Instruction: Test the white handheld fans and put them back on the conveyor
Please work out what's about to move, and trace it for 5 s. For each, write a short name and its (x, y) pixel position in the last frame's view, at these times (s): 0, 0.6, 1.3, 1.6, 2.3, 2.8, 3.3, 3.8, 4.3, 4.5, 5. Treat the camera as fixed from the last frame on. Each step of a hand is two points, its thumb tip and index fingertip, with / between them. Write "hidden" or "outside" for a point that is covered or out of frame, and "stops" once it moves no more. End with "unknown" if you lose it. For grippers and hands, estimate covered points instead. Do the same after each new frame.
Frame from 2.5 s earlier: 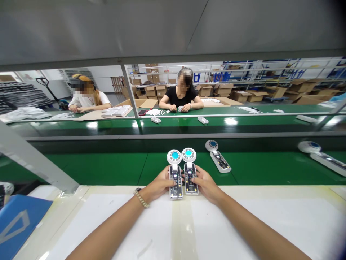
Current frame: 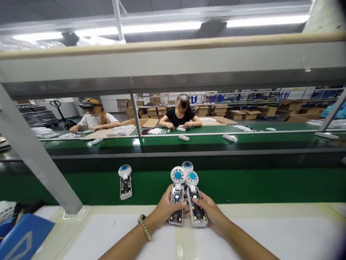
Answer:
white handheld fan: (177, 196) (177, 196) (180, 196) (180, 195) (180, 196) (181, 195) (181, 195) (177, 197) (163, 184) (157, 178) (149, 172)
white handheld fan: (196, 200) (185, 191) (189, 192) (189, 192) (190, 192) (192, 192) (191, 191) (192, 192) (198, 182) (196, 173) (156, 172)
left hand: (187, 203)/(181, 187) (185, 206)/(182, 191) (184, 206)/(182, 189) (185, 204)/(182, 189) (184, 208)/(181, 190) (185, 209)/(182, 190) (185, 209)/(181, 190) (175, 187)/(181, 190) (170, 185)/(166, 179) (160, 179)/(152, 172) (188, 215)/(195, 207)
right hand: (193, 194)/(191, 189) (197, 200)/(194, 188) (195, 200)/(191, 188) (195, 201)/(192, 188) (195, 204)/(191, 188) (196, 205)/(193, 188) (196, 205)/(192, 188) (200, 191)/(193, 193) (198, 181)/(198, 182) (199, 177)/(201, 168) (185, 218)/(186, 224)

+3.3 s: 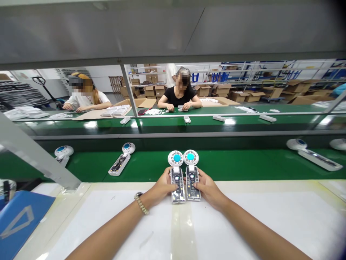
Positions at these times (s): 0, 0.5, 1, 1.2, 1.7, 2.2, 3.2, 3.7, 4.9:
white handheld fan: (177, 178) (173, 180) (158, 165) (152, 159) (64, 156) stops
white handheld fan: (192, 177) (195, 179) (199, 164) (196, 154) (146, 152) stops
white handheld fan: (312, 155) (312, 155) (312, 155) (312, 155) (312, 155) (312, 155) (312, 155) (312, 155) (218, 154)
left hand: (182, 187)/(178, 170) (172, 167)/(177, 170) (167, 165)/(162, 160) (156, 160)/(148, 153) (184, 192)/(192, 185) (179, 194)/(185, 190) (179, 194)/(187, 189) (179, 194)/(186, 189) (178, 192)/(186, 181)
right hand: (192, 184)/(189, 168) (198, 171)/(190, 173) (196, 161)/(195, 162) (197, 157)/(198, 149) (181, 194)/(182, 199) (184, 193)/(182, 198) (186, 194)/(182, 199) (186, 194)/(181, 199) (221, 155)/(217, 152)

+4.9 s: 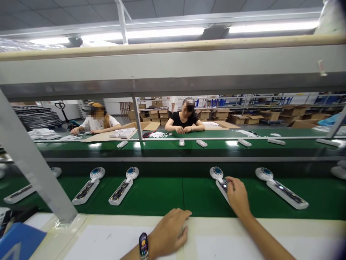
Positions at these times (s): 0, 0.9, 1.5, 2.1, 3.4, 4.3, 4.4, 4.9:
white handheld fan: (223, 186) (181, 227) (182, 224) (183, 222) (186, 222) (186, 222) (186, 222) (196, 201)
left hand: (183, 231)/(192, 216) (173, 209)/(180, 193) (171, 211)/(181, 193) (175, 209)/(181, 191) (175, 209)/(182, 190) (174, 210)/(182, 190) (174, 210)/(181, 190) (175, 206)/(169, 184)
right hand: (227, 184)/(224, 180) (187, 227)/(180, 222) (186, 226)/(179, 220) (186, 224)/(180, 213) (186, 228)/(181, 214) (185, 230)/(179, 212) (185, 229)/(179, 213) (200, 202)/(200, 188)

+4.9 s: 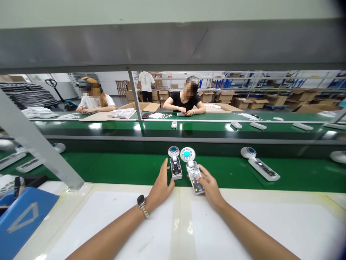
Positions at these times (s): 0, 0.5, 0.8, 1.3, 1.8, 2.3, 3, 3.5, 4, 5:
white handheld fan: (193, 172) (205, 164) stops
white handheld fan: (175, 163) (165, 162) (160, 161) (172, 176) (175, 183) (176, 183) (178, 186) stops
white handheld fan: (260, 165) (260, 165) (253, 164) (222, 187) (189, 188) (193, 188) (196, 191) (194, 192) (195, 193) (197, 190)
left hand: (173, 178)/(167, 159) (166, 168)/(163, 164) (165, 164)/(158, 160) (178, 175)/(175, 171) (178, 189)/(177, 175) (181, 189)/(179, 176) (181, 192)/(180, 177) (181, 192)/(179, 178) (181, 196)/(180, 177) (182, 196)/(181, 178)
right hand: (196, 175)/(196, 164) (231, 160)/(228, 156) (244, 163)/(249, 166) (209, 172)/(207, 168) (197, 189)/(194, 177) (197, 191)/(195, 177) (197, 189)/(195, 174) (197, 191)/(195, 176) (197, 195)/(194, 178) (197, 195)/(193, 178)

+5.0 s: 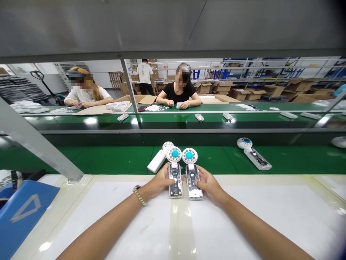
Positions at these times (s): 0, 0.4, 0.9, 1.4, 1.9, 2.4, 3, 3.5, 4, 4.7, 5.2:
white handheld fan: (175, 173) (174, 175) (171, 154) (64, 147) stops
white handheld fan: (192, 175) (199, 184) (188, 152) (75, 149) stops
white handheld fan: (254, 155) (254, 155) (254, 155) (223, 154) (174, 171) (174, 173) (175, 172) (175, 172) (176, 172) (175, 171) (173, 173)
left hand: (179, 183)/(178, 166) (176, 169)/(178, 167) (176, 151)/(172, 150) (176, 172)/(180, 160) (172, 168)/(176, 153) (172, 168)/(177, 155) (173, 169)/(178, 154) (173, 168)/(178, 154) (173, 169)/(177, 154) (174, 168)/(176, 154) (175, 170)/(177, 154)
right hand: (193, 181)/(190, 167) (198, 168)/(190, 172) (189, 152)/(188, 150) (219, 155)/(227, 156) (180, 174)/(178, 168) (182, 181)/(177, 172) (183, 180)/(177, 172) (183, 181)/(176, 171) (184, 183)/(176, 172) (188, 181)/(179, 174) (190, 182)/(178, 175)

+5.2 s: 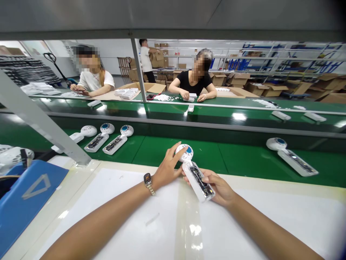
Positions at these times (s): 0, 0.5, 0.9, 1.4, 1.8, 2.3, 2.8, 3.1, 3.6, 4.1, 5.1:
white handheld fan: (195, 176) (198, 177) (200, 155) (168, 144) stops
white handheld fan: (291, 157) (291, 157) (291, 157) (291, 157) (249, 151) (196, 167) (195, 184) (195, 185) (195, 187) stops
left hand: (184, 165)/(188, 148) (185, 166)/(185, 147) (182, 163)/(184, 145) (182, 163)/(186, 151) (183, 165)/(189, 156) (182, 163)/(186, 147) (179, 164)/(188, 154) (180, 164)/(190, 155) stops
right hand: (202, 180)/(188, 171) (208, 178)/(193, 173) (198, 161)/(203, 147) (248, 150)/(253, 140) (242, 156)/(252, 156) (195, 180)/(195, 166) (194, 184)/(187, 181) (194, 184)/(187, 181) (194, 187)/(187, 184) (194, 186)/(189, 187) (194, 194)/(185, 181)

